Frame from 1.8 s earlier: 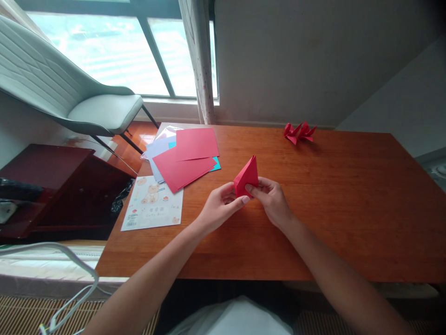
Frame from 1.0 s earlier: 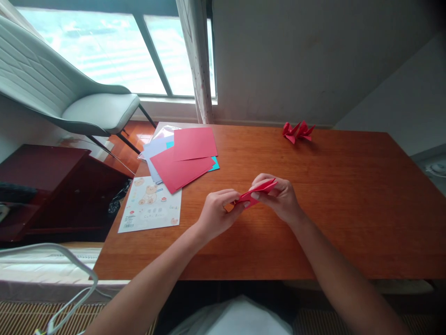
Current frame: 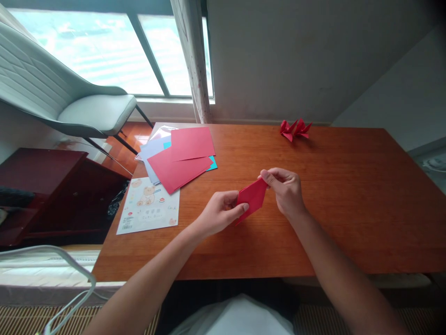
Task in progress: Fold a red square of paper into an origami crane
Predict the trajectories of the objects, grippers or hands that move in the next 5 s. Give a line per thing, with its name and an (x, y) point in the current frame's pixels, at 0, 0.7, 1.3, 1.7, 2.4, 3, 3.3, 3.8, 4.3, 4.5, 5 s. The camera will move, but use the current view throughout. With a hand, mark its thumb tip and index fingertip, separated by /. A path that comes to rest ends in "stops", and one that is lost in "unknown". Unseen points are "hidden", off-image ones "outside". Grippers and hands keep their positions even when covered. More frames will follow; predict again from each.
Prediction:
partly folded red origami paper: (251, 198) (242, 183) (253, 190) (257, 191) (245, 203) (244, 187) (248, 192) stops
left hand: (251, 207)/(250, 210) (249, 200)/(248, 196) (256, 214)/(250, 213) (252, 237)/(256, 195) (249, 201)/(247, 207) (239, 189)/(238, 194) (237, 190)/(236, 189) (240, 197)/(247, 198) (242, 202)/(246, 200) (242, 202)/(246, 201) (243, 197)/(245, 199)
right hand: (263, 171)/(262, 178) (243, 186)/(242, 187) (263, 169)/(263, 172) (268, 167)/(266, 168) (243, 185)/(248, 193) (258, 173)/(259, 177) (262, 185)/(264, 189) (253, 206)/(247, 201) (254, 202)/(248, 200) (254, 202)/(249, 202) (252, 196)/(251, 198)

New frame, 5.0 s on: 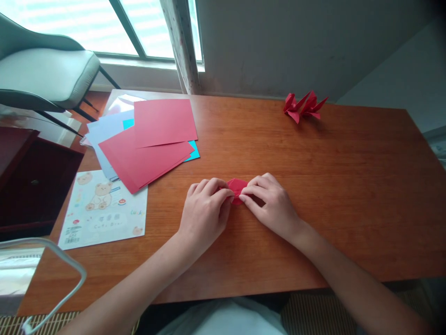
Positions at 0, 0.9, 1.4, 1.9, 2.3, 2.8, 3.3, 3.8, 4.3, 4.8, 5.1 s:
right hand: (242, 196)/(241, 198) (241, 194)/(244, 198) (242, 201)/(239, 201) (241, 198)/(242, 200) (241, 194)/(245, 198) (242, 195)/(246, 199) (242, 194)/(245, 198) (242, 194)/(245, 197) (241, 194)/(245, 197) (241, 194)/(245, 197) (250, 193)/(254, 196)

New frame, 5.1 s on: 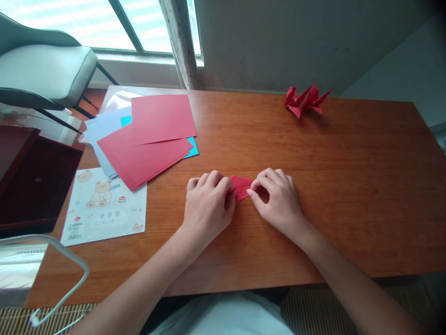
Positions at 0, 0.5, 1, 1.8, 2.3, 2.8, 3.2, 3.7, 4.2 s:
left hand: (231, 191)/(229, 195) (234, 192)/(228, 195) (221, 195)/(228, 191) (227, 193)/(229, 191) (227, 192)/(229, 191) (229, 192)/(230, 190) (223, 192)/(228, 186) (228, 192)/(231, 182) (228, 191)/(230, 180)
right hand: (250, 190)/(254, 193) (239, 191)/(245, 193) (239, 191)/(244, 193) (241, 190)/(245, 193) (237, 192)/(244, 193) (248, 191)/(243, 190) (245, 186)/(242, 176) (243, 189)/(239, 180) (239, 182)/(236, 181)

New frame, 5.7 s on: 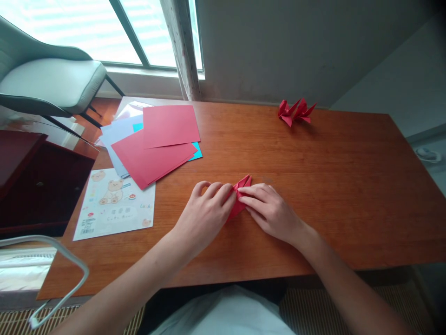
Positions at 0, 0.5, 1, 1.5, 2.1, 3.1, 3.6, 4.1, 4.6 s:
left hand: (228, 205)/(238, 196) (226, 214)/(233, 207) (229, 212)/(232, 208) (228, 212)/(233, 209) (230, 206)/(230, 207) (229, 206)/(229, 207) (230, 207)/(230, 209) (226, 211)/(229, 211) (230, 206)/(228, 209)
right hand: (250, 207)/(237, 200) (238, 212)/(237, 205) (241, 211)/(234, 209) (243, 211)/(234, 210) (239, 204)/(238, 208) (238, 203)/(239, 207) (238, 206)/(237, 208) (240, 210)/(236, 211) (239, 205)/(240, 209)

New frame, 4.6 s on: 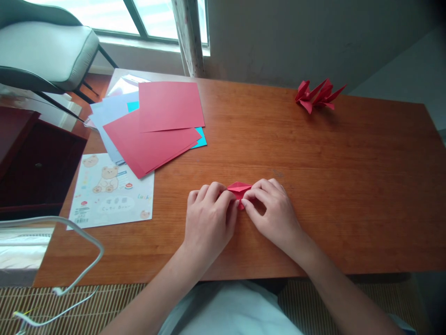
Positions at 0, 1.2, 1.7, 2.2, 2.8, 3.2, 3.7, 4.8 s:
left hand: (236, 201)/(233, 204) (235, 199)/(232, 201) (236, 198)/(233, 199) (238, 200)/(234, 200) (237, 200)/(234, 200) (227, 201)/(232, 199) (223, 203)/(236, 192) (229, 213)/(244, 200)
right hand: (245, 200)/(246, 205) (246, 199)/(247, 202) (258, 197)/(256, 198) (246, 197)/(247, 201) (246, 197)/(247, 202) (245, 197)/(247, 200) (247, 197)/(240, 191) (254, 200)/(245, 200)

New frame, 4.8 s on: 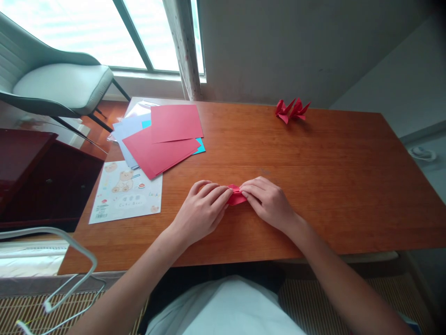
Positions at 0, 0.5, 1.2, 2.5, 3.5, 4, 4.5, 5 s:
left hand: (225, 204)/(237, 194) (228, 191)/(232, 190) (230, 196)/(238, 189) (231, 203)/(234, 200) (231, 195)/(231, 197) stops
right hand: (245, 193)/(238, 194) (242, 195)/(237, 190) (241, 190)/(238, 184) (242, 202)/(236, 202) (240, 196)/(240, 199) (240, 195)/(240, 198) stops

